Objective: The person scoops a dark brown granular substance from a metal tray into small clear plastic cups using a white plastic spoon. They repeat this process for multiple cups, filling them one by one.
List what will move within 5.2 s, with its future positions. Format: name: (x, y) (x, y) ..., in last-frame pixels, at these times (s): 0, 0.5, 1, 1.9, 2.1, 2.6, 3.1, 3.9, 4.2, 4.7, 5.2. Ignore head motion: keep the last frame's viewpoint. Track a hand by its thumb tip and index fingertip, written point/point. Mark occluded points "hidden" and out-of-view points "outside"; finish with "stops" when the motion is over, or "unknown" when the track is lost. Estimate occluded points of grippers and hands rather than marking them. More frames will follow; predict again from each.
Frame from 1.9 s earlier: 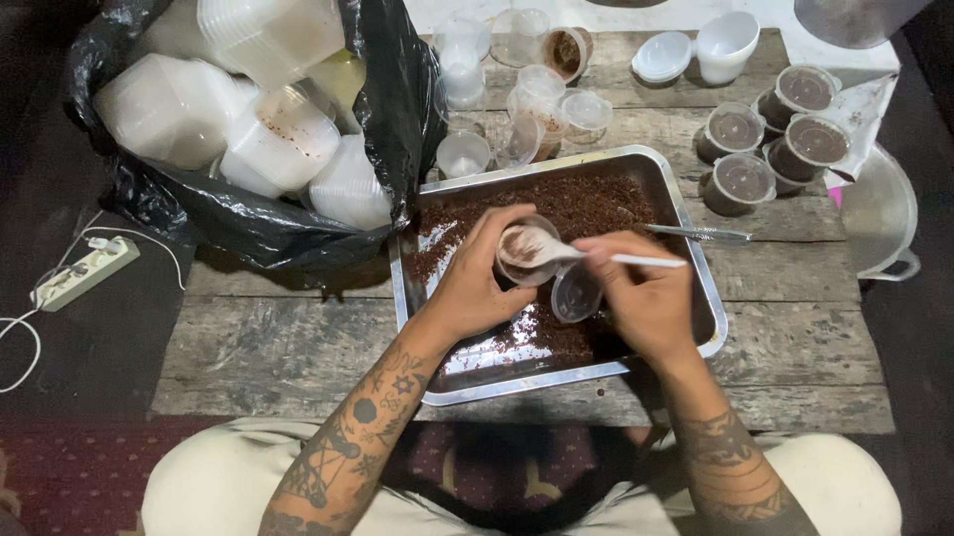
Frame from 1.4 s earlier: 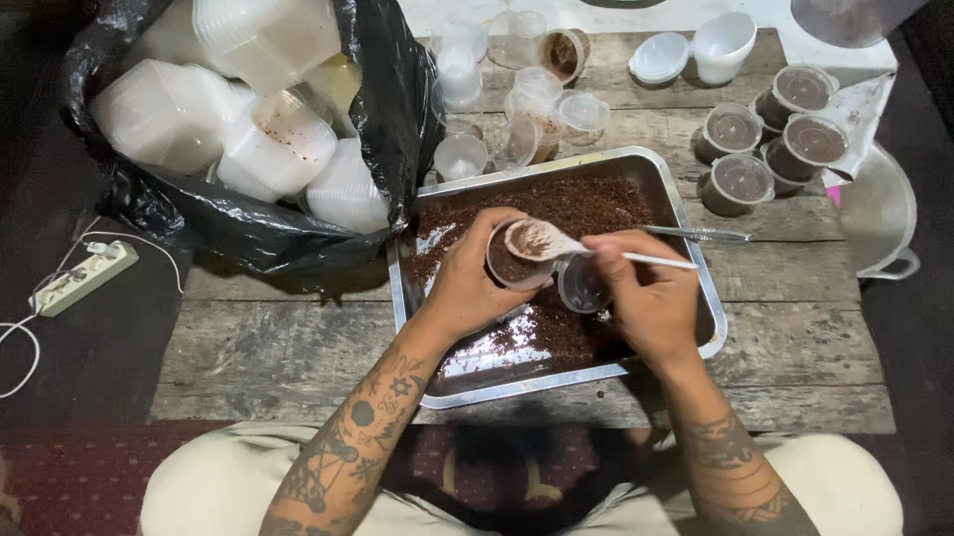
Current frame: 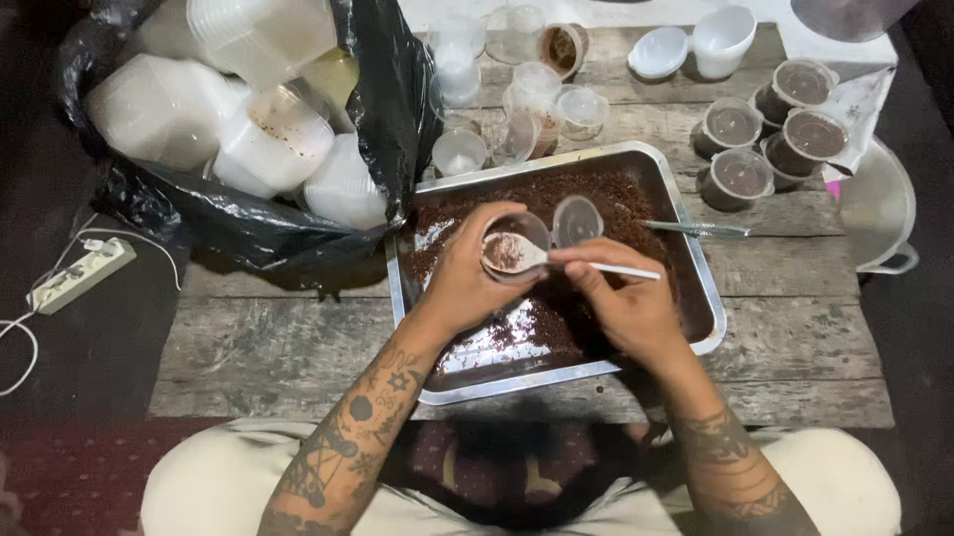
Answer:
white plastic spoon: (569, 262) (580, 250) (593, 245) (574, 257) (577, 255) (572, 263) (571, 262) (599, 242) (617, 226) (635, 232) (662, 219)
left hand: (544, 277)/(521, 207) (528, 271)/(518, 199) (532, 276)/(522, 203) (544, 275)/(527, 207) (546, 280)/(521, 210) (546, 280)/(520, 210) (543, 286)/(523, 223) (528, 288)/(520, 216) (534, 273)/(517, 208) (527, 265)/(510, 200) (551, 270)/(515, 200)
right hand: (557, 262)/(551, 258) (577, 244)/(566, 244) (598, 236)/(582, 240) (569, 257)/(557, 255) (575, 254)/(563, 253) (566, 262)/(555, 259) (566, 262)/(557, 256) (604, 242)/(593, 237) (626, 222)/(612, 224) (630, 228)/(628, 232) (669, 209)/(655, 216)

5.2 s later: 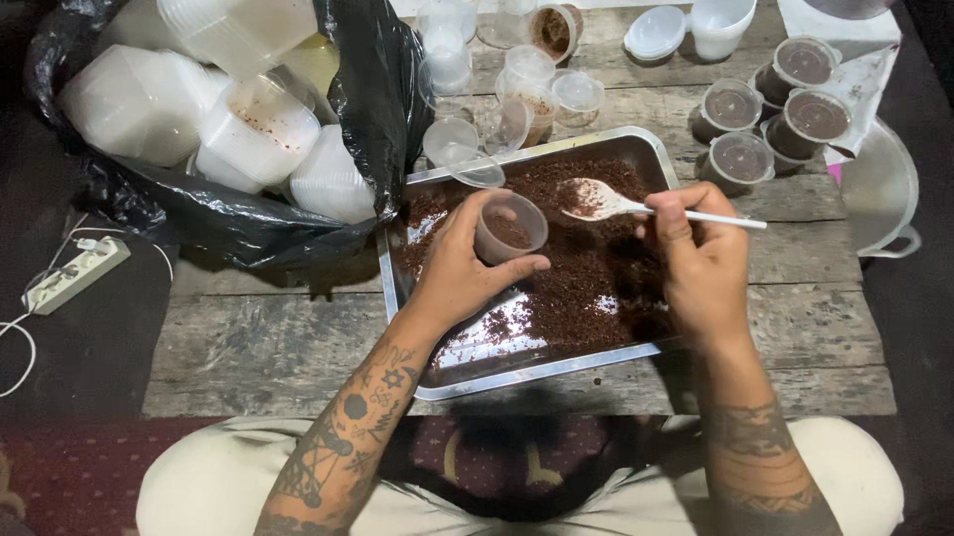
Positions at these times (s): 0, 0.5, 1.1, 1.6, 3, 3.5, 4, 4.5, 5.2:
clear plastic cup with hinged lid: (510, 228) (519, 242) (517, 252) (517, 247) (518, 253) stops
white plastic spoon: (660, 210) (608, 247) (588, 262) (600, 252) (574, 264) (594, 250) (582, 259) (575, 260) (583, 258)
left hand: (547, 264)/(509, 193) (540, 277)/(527, 203) (540, 288)/(524, 217) (541, 279)/(527, 210) (543, 289)/(528, 219) (543, 292)/(537, 224) (541, 290)/(522, 215) (539, 287)/(525, 219) (530, 280)/(529, 214)
right hand: (668, 199)/(653, 207) (604, 251)/(600, 252) (587, 268)/(578, 267) (608, 251)/(589, 249) (571, 270)/(561, 265) (597, 254)/(585, 249) (579, 265)/(567, 259) stops

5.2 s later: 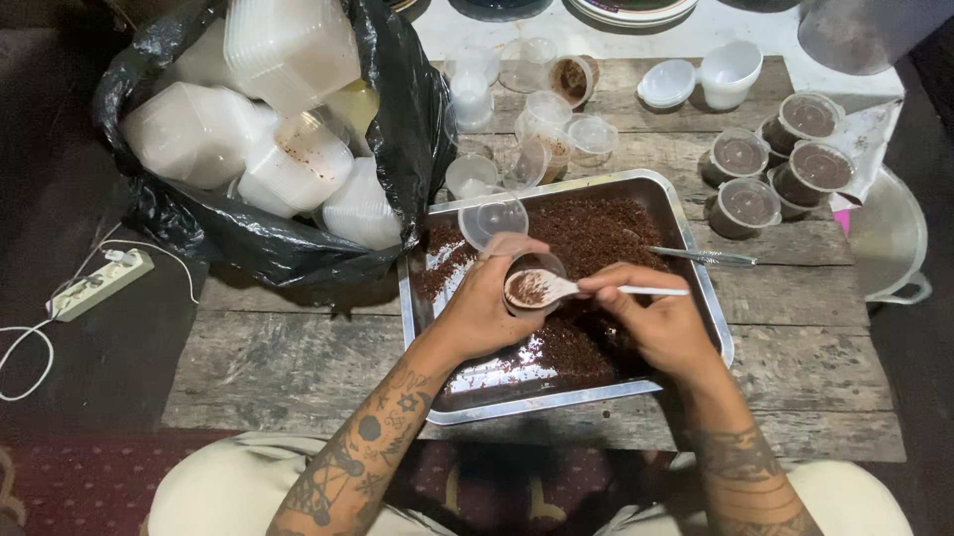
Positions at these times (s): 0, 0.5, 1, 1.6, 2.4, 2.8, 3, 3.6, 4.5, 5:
clear plastic cup with hinged lid: (534, 283) (533, 278) (535, 283) (534, 280) (534, 279) (534, 268) (536, 279) (532, 274) (481, 233) (489, 240)
white plastic spoon: (595, 289) (588, 289) (592, 289) (601, 282) (597, 284) (600, 279) (593, 283) (586, 291) (649, 275) (684, 258)
left hand: (543, 308)/(545, 245) (533, 321)/(539, 236) (562, 318)/(549, 255) (543, 309)/(539, 245) (555, 307)/(541, 234) (533, 305)/(537, 229) (546, 305)/(542, 244) (536, 301)/(539, 236) (504, 260)/(468, 193) (530, 252)/(485, 201)
right hand: (591, 293)/(579, 288) (583, 292)/(574, 287) (587, 293)/(576, 288) (598, 279)/(585, 275) (593, 280)/(582, 274) (598, 273)/(585, 267) (590, 279)/(580, 273) (577, 293)/(571, 286) (634, 277)/(634, 284) (674, 239)/(663, 249)

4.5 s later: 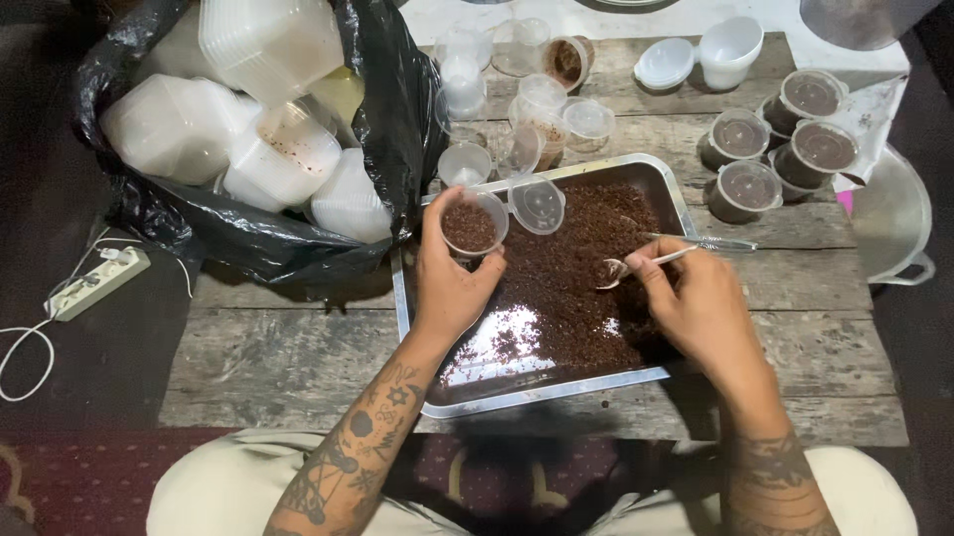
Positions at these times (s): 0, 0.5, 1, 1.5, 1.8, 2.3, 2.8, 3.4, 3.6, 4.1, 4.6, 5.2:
clear plastic cup with hinged lid: (474, 225) (482, 231) (531, 253) (505, 234) (497, 235) (500, 236) (515, 247) (527, 261) stops
white plastic spoon: (647, 264) (682, 246) (666, 253) (635, 281) (624, 268) (665, 247) (603, 266) (596, 270) (584, 277) (579, 278) (600, 269) (591, 273)
left hand: (498, 252)/(459, 184) (524, 243)/(477, 192) (554, 288)/(529, 221) (532, 261)/(494, 202) (529, 256)/(483, 206) (531, 255)/(487, 204) (548, 275)/(515, 210) (535, 296)/(534, 221) (527, 295)/(526, 223) (533, 294)/(527, 223) (547, 294)/(527, 222) (548, 291)/(529, 222)
right hand: (632, 266)/(631, 273) (672, 227)/(660, 237) (671, 241)/(653, 246) (624, 285)/(624, 291) (616, 267)/(622, 272) (657, 233)/(652, 248) (599, 278)/(587, 266) (601, 267)/(581, 261) (582, 273)/(568, 269) (578, 276)/(562, 271) (604, 262)/(585, 259) (594, 267)/(576, 263)

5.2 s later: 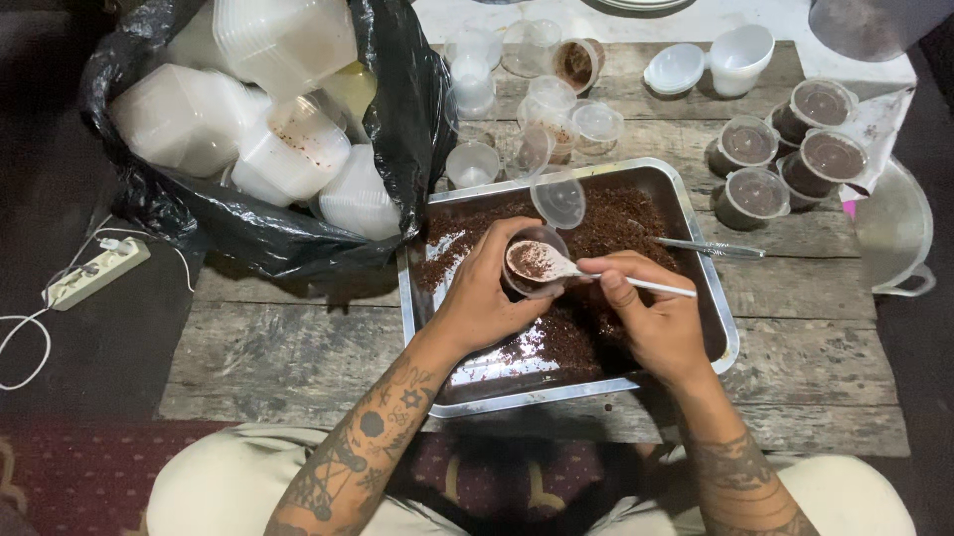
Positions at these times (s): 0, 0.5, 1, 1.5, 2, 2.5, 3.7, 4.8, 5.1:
right hand: (602, 269)/(584, 265) (586, 276)/(568, 269) (590, 272)/(571, 269) (592, 273)/(576, 272) (582, 284)/(568, 284) (605, 272)/(586, 273) (577, 286)/(563, 276) (614, 276)/(599, 277) (625, 268)/(609, 266)

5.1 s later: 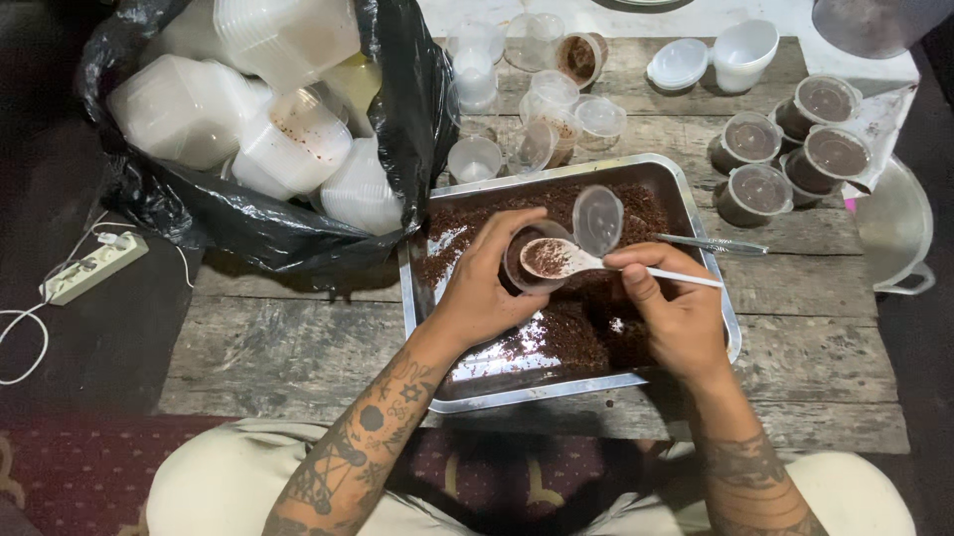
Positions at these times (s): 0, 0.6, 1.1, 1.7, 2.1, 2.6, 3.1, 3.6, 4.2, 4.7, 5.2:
clear plastic cup with hinged lid: (540, 256) (533, 264) (542, 265) (540, 267) (540, 262) (539, 254) (519, 239) (498, 228) (532, 245) (533, 252) (534, 266)
white plastic spoon: (620, 266) (618, 269) (601, 279) (600, 278) (602, 280) (597, 283) (657, 257) (665, 261) (666, 256) (584, 279) (600, 277)
left hand: (545, 289)/(544, 213) (556, 296)/(531, 227) (554, 293)/(552, 227) (555, 300)/(546, 229) (549, 300)/(540, 223) (542, 292)/(538, 211) (546, 273)/(518, 206) (533, 242)/(483, 186) (559, 279)/(534, 210) (542, 287)/(537, 217) (563, 303)/(547, 233)
right hand: (630, 264)/(613, 261) (618, 268)/(605, 265) (594, 279)/(584, 269) (594, 276)/(584, 267) (595, 275)/(585, 266) (589, 280)/(580, 271) (669, 247)/(641, 248) (656, 262)/(656, 262) (679, 243)/(665, 251) (579, 283)/(570, 279) (595, 276)/(581, 272)

